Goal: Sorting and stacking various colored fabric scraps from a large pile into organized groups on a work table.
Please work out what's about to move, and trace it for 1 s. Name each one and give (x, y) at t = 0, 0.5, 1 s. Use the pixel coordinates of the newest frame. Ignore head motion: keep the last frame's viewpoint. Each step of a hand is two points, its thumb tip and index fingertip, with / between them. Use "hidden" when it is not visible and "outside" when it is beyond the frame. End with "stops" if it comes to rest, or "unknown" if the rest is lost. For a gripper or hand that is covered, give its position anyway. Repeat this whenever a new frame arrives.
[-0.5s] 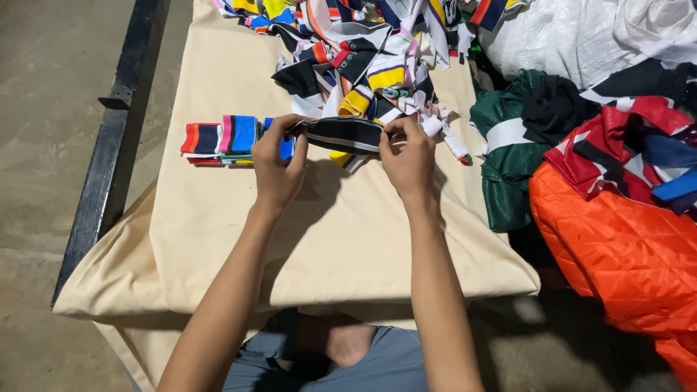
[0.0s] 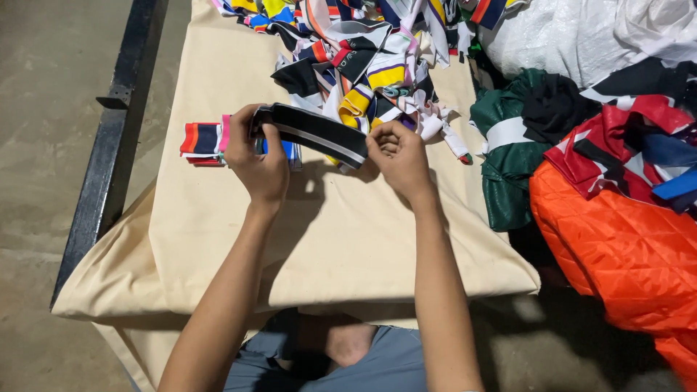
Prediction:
black fabric strip with white stripe: (316, 133) (323, 162) (320, 162)
left hand: (261, 122)/(262, 108) (335, 157)/(337, 145) (332, 158)/(330, 154)
right hand: (368, 140)/(370, 134) (342, 146)/(341, 144) (339, 159)/(336, 155)

